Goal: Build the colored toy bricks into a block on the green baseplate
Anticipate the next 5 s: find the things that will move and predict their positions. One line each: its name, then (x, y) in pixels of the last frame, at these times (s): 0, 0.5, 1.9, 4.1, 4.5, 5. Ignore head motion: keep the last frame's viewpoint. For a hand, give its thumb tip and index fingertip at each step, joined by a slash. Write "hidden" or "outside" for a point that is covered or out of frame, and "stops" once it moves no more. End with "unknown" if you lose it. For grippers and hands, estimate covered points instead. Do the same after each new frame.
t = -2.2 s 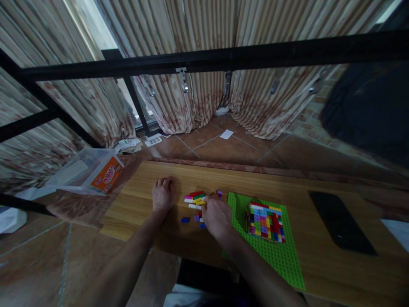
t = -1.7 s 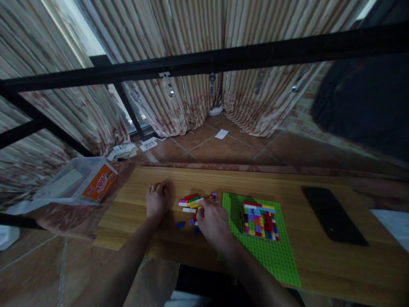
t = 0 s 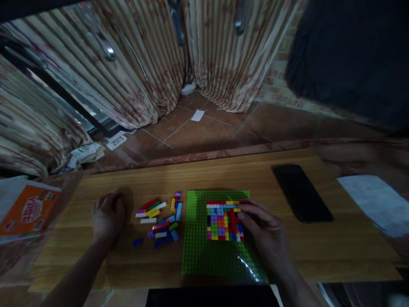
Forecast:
small yellow brick: (236, 210) (236, 209) (228, 208) stops
right hand: (239, 214)/(239, 209) (237, 211)/(238, 208) (181, 256)/(176, 249) (253, 257)/(247, 235) (240, 207)/(235, 195) (230, 208)/(229, 195)

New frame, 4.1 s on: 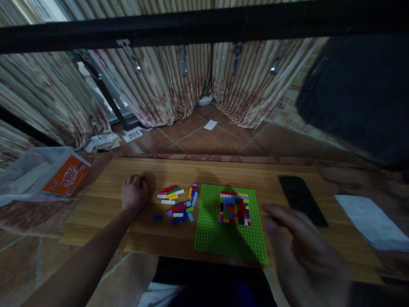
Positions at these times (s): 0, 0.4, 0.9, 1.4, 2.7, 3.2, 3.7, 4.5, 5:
light blue brick: (190, 217) (190, 217) (190, 217) (190, 217) (252, 208) (246, 206) (245, 204) (244, 204) (245, 197)
right hand: (264, 224)/(260, 211) (251, 198)/(246, 191) (242, 199)/(240, 190) (213, 218)/(210, 207) (253, 215)/(253, 209) (249, 215)/(247, 208) (248, 208)/(248, 206) (247, 204)/(246, 205) (225, 217)/(248, 196)

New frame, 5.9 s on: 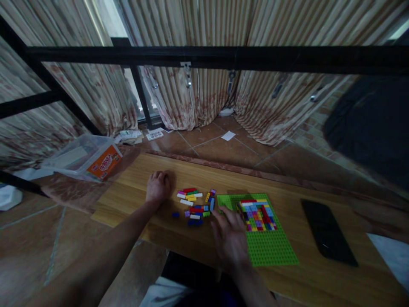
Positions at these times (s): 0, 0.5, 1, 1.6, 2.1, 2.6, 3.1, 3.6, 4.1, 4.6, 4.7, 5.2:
lime green brick: (206, 214) (207, 216) (258, 221) (264, 212) (263, 211) (264, 209) (261, 212) stops
right hand: (217, 220)/(212, 211) (210, 219)/(207, 217) (262, 227)/(260, 221) (264, 217)/(265, 211) (262, 218)/(265, 215) (262, 216)/(264, 213) (268, 213)/(269, 208) (265, 207)/(265, 204) (267, 205)/(264, 203) (261, 202)/(258, 202) stops

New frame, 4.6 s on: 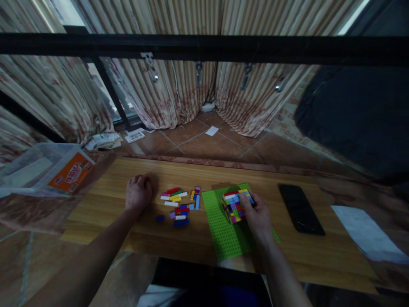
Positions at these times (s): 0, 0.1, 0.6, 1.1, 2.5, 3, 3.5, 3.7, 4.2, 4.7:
right hand: (242, 194)/(240, 194) (242, 194)/(240, 194) (241, 194)/(241, 193) (241, 194)/(239, 192) (245, 203)/(242, 193) (245, 203)/(243, 193) (245, 203)/(242, 194) (246, 202)/(243, 193) (231, 213)/(231, 205) (173, 223)/(171, 214)

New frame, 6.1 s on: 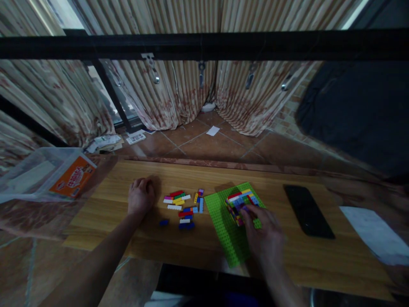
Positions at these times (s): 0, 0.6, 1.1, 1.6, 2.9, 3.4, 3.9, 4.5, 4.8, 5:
long white brick: hidden hidden hidden hidden hidden hidden (172, 208) (184, 222) (229, 230) (248, 227)
right hand: (243, 212)/(244, 208) (241, 206)/(245, 207) (255, 205)/(258, 199) (245, 200)/(252, 195) (220, 234)/(216, 229) (188, 228)/(185, 223) (173, 211)/(171, 210) (189, 221)/(183, 224) (234, 231)/(226, 233) (257, 229)/(249, 226)

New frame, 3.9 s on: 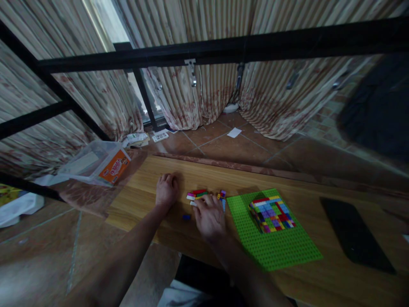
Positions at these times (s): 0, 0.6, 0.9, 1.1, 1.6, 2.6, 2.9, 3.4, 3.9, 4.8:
long white brick: (194, 204) (208, 218) (256, 235) (277, 236) (286, 222) (287, 220) (285, 220) (280, 217) (279, 217) (277, 214)
left hand: (175, 181)/(177, 178) (175, 180)/(177, 177) (175, 180)/(177, 177) (175, 180)/(176, 177) (176, 179)/(176, 177) (176, 179)/(175, 177) (176, 179)/(176, 177) (176, 179)/(176, 177) (178, 178)/(178, 176) (268, 218)/(280, 202)
right hand: (196, 207)/(194, 206) (213, 218)/(207, 221) (261, 236)/(250, 237) (287, 239)/(276, 235) (298, 227)/(289, 223) (294, 221)/(292, 214) (292, 220)/(292, 213) (286, 216)/(285, 210) (287, 216)/(286, 210) (285, 217)/(278, 191)

